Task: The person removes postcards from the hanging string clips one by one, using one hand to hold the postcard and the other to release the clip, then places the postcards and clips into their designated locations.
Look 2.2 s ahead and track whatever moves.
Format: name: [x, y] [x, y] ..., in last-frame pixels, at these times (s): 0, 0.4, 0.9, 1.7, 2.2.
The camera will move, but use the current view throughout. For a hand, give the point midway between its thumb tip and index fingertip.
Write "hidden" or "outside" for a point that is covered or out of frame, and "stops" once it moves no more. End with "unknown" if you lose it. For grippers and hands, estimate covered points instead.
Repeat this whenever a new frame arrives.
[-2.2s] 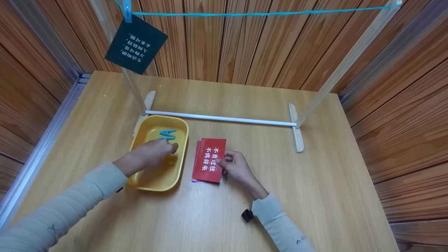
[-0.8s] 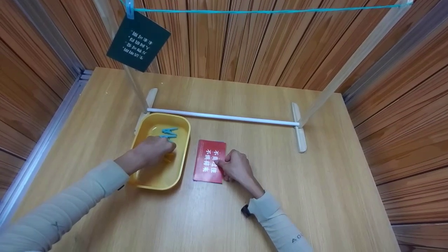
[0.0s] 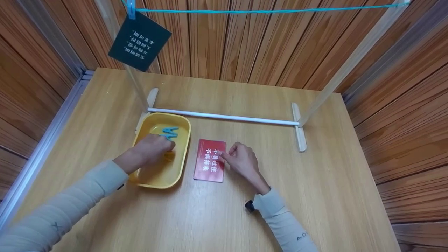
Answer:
left hand: [172, 152] [169, 154] [176, 146] [177, 108] [163, 63]
right hand: [228, 156] [226, 149] [221, 138] [203, 123] [191, 116]

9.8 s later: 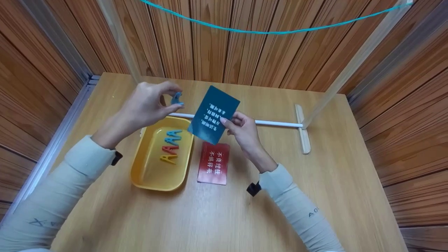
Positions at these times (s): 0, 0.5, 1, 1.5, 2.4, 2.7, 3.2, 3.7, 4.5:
dark green postcard with white text: [214, 115] [215, 126] [215, 139] [215, 147] [214, 159] [214, 160] stops
blue clothespin: [176, 99] [176, 115] [177, 130] [177, 136] [176, 150] [174, 154] [174, 162] hidden hidden
left hand: [185, 101] [189, 118] [189, 134] [188, 139] [186, 155] [184, 158] [181, 165] [179, 170] [180, 169]
right hand: [227, 116] [228, 126] [227, 138] [227, 145] [225, 155] [225, 157] [228, 156] stops

